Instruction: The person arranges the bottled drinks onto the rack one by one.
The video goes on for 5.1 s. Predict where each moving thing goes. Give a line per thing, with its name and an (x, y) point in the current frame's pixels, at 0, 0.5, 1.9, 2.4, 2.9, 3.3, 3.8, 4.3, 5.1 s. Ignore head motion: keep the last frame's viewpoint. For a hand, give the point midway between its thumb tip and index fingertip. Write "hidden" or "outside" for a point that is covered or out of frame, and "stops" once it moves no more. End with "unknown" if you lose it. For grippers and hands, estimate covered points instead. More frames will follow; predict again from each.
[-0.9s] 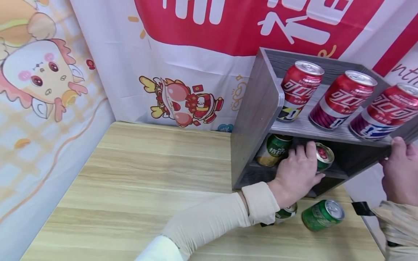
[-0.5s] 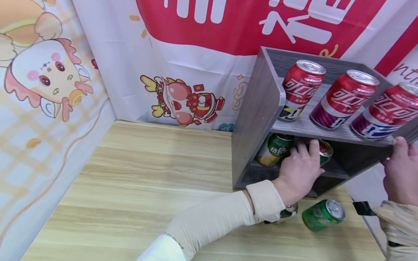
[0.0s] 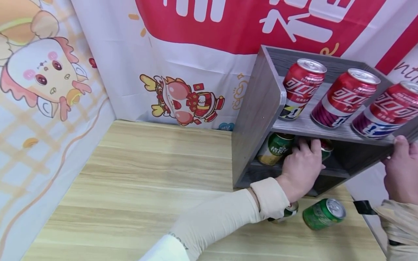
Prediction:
green and gold drink can: (323, 150) (322, 148) (321, 147) (309, 150) stops
left hand: (316, 152) (314, 147) (317, 148) (318, 154) (319, 170) (319, 191) (282, 165) (247, 146) (245, 153)

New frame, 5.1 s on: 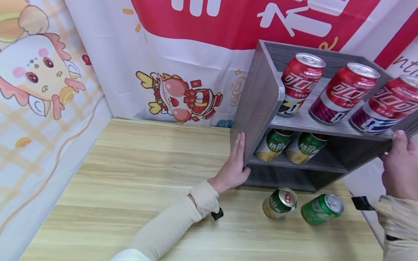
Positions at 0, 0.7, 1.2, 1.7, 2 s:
right hand: (390, 130) (392, 130) (387, 135) (395, 152) (377, 158)

